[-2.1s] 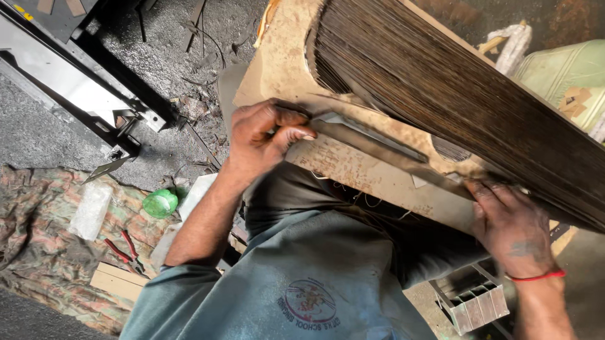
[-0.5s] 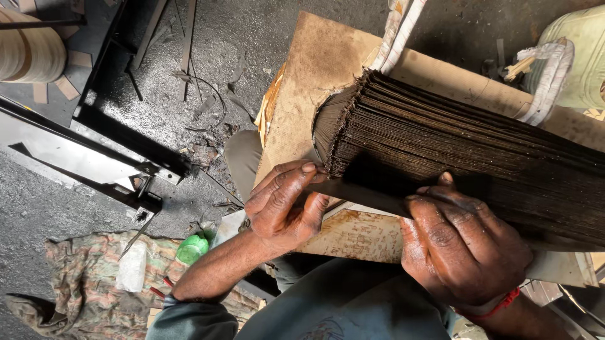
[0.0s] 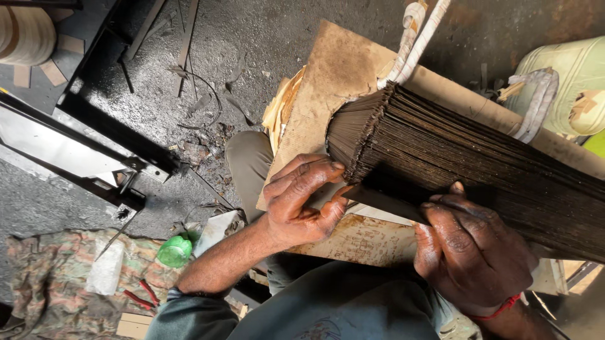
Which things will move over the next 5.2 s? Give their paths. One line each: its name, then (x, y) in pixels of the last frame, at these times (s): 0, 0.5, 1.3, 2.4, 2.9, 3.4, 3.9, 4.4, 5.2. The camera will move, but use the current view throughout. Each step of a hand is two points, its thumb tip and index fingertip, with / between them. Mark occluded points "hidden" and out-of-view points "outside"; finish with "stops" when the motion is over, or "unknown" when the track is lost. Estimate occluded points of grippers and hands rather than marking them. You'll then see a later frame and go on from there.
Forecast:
notched thin metal lamination sheet: (534, 249) (526, 256) (470, 230) (466, 217) (508, 229) (525, 245) (507, 242) (504, 242) (499, 232)
knife with taped gray handle: (580, 274) (580, 274) (580, 274) (580, 274) (580, 274) hidden hidden hidden (521, 269)
left hand: (342, 198)/(334, 169) (352, 196)/(342, 167) (333, 176)/(321, 146) (303, 165)/(284, 148) (484, 233)/(502, 224) (519, 259)/(511, 235) (496, 247)/(493, 233) (496, 252)/(486, 234) (484, 221)/(496, 227)
right hand: (426, 217)/(432, 206) (418, 216)/(421, 201) (473, 221)/(492, 219) (523, 237)/(531, 235) (599, 274)/outside (573, 310)/(594, 308) (520, 265)/(523, 260) (537, 272)/(535, 259) (540, 291)/(544, 283)

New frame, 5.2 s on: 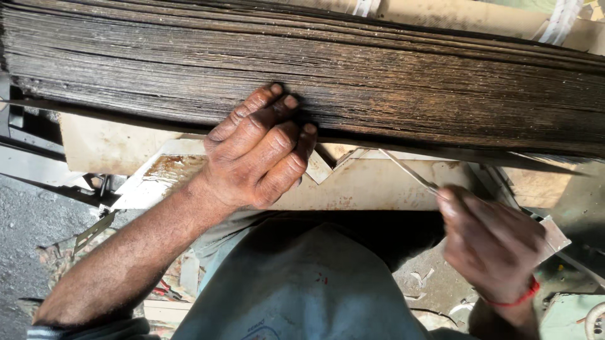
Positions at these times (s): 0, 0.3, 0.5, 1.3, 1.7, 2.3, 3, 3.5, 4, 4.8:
notched thin metal lamination sheet: (323, 138) (325, 132) (329, 127) hidden hidden hidden hidden hidden hidden hidden
notched thin metal lamination sheet: (320, 195) (320, 195) (320, 195) (320, 195) (320, 195) (320, 195) (320, 195) (320, 195) (327, 190) (381, 168)
knife with taped gray handle: (430, 187) (595, 186) outside hidden hidden hidden (586, 185) stops
left hand: (304, 130)/(309, 132) (301, 134)/(308, 128) (249, 122)/(244, 107) (210, 108)/(174, 104) (199, 106)/(187, 106) (215, 123)/(201, 109) (188, 118)/(191, 107) (187, 117)/(173, 95) (215, 111)/(216, 105) (343, 187)/(373, 156)
right hand: (456, 210)/(456, 199) (594, 206)/(599, 185) outside (438, 122)/(430, 122) (444, 126)/(432, 116) (443, 126)/(444, 130) (497, 134)/(522, 122) (498, 127)/(519, 122) (349, 204)/(359, 158) (494, 196)/(513, 198)

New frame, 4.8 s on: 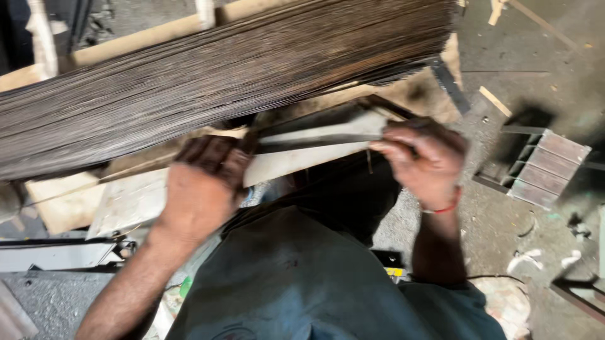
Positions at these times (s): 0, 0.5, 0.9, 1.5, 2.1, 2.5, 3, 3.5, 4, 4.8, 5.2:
notched thin metal lamination sheet: (251, 148) (211, 179) (212, 171) (233, 122) (264, 110) (260, 114) (268, 108) (268, 111) (239, 117) (226, 126) (229, 139)
left hand: (245, 177)/(250, 142) (272, 194)/(289, 152) (280, 181)/(295, 141) (290, 110)/(305, 81) (328, 84)/(344, 62) (334, 100)/(355, 68) (348, 92)/(362, 70) (351, 91)/(369, 64) (305, 113)/(306, 101) (191, 135)/(184, 126) (167, 135)/(173, 142)
right hand: (379, 133)/(391, 128) (407, 81)/(436, 71) (408, 83)/(434, 73) (399, 85)/(428, 73) (394, 89)/(420, 78) (401, 90)/(421, 80) (421, 101)/(427, 77) (410, 85)/(431, 71) (454, 69)/(466, 60) (443, 65)/(437, 66) (429, 77)/(422, 84)

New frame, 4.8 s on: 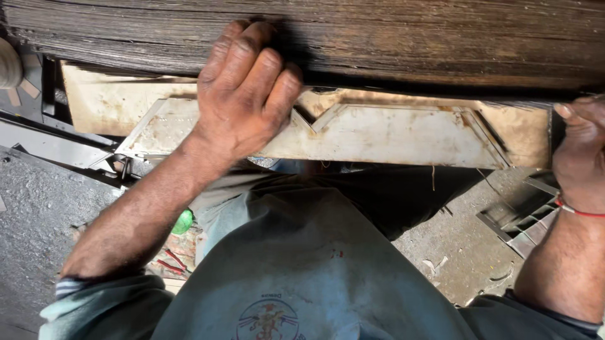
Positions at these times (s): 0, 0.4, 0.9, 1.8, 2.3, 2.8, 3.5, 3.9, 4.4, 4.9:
notched thin metal lamination sheet: (312, 87) (307, 101) (310, 113) (311, 96) (311, 98) (309, 97) (310, 89) stops
knife with taped gray handle: (556, 132) hidden hidden hidden hidden (385, 136) (386, 120) (471, 132) (456, 131) (444, 133)
left hand: (285, 86)/(288, 73) (258, 75)/(266, 87) (255, 71)/(266, 90) (263, 76)/(269, 93) (259, 80)/(268, 91) (266, 74)/(269, 94) (275, 75)/(272, 87) (273, 88)/(274, 86) (262, 107)/(250, 103) (248, 97)/(238, 106)
right hand: (570, 109)/(562, 108) (544, 115)/(530, 119) (557, 145)/(551, 159) (432, 136)/(427, 120) (433, 134)/(420, 118) (391, 150)/(388, 132) (421, 159)/(408, 134) (501, 127)/(532, 113) (491, 109)/(507, 115) (473, 103)/(483, 110)

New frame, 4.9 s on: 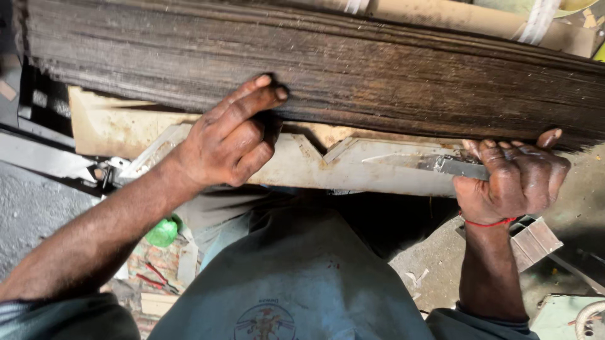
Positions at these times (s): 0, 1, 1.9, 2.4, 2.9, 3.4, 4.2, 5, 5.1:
notched thin metal lamination sheet: (321, 176) (321, 176) (332, 171) (313, 155) (271, 152) (223, 121) (210, 119) (213, 123) (218, 122)
knife with taped gray handle: (440, 164) (560, 168) (522, 165) stops
left hand: (264, 128)/(256, 137) (284, 116)/(279, 111) (282, 193)/(305, 128) (152, 147)/(145, 135) (148, 137)/(67, 85) (156, 140)/(87, 98) (147, 137)/(113, 149) stops
right hand: (468, 141)/(477, 148) (551, 153)/(559, 145) (353, 187)/(346, 152) (361, 157)/(360, 137) (212, 117)/(216, 107) (178, 111)/(183, 98) (155, 113)/(156, 97) (153, 99)/(150, 79) (159, 94)/(149, 69)

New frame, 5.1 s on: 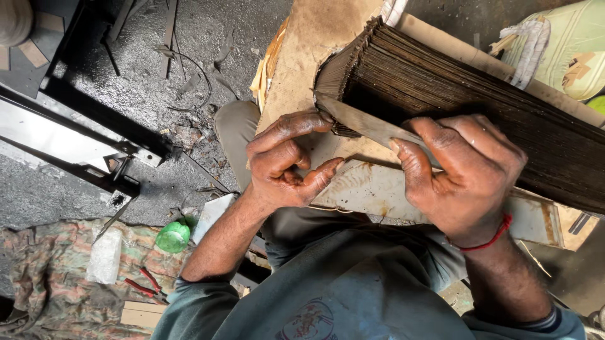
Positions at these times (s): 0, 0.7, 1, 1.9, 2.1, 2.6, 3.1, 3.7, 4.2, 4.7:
notched thin metal lamination sheet: (515, 191) (507, 198) (497, 196) (479, 177) (479, 178) (476, 173) (489, 176) (476, 175) (496, 176) (500, 190)
left hand: (341, 165)/(297, 171) (349, 161)/(301, 161) (337, 151)/(294, 160) (288, 111)/(296, 113) (296, 109)/(283, 111) (299, 117)/(263, 95) (451, 178)/(476, 166) (440, 173)/(460, 168) (462, 172)/(471, 164) (472, 181)/(479, 179)
right hand: (404, 141)/(416, 122) (404, 155)/(401, 145) (395, 145)/(392, 136) (530, 193)/(541, 196) (531, 193)/(537, 197) (529, 190)/(541, 183) (549, 199)/(547, 198) (545, 199)/(548, 196) outside unknown

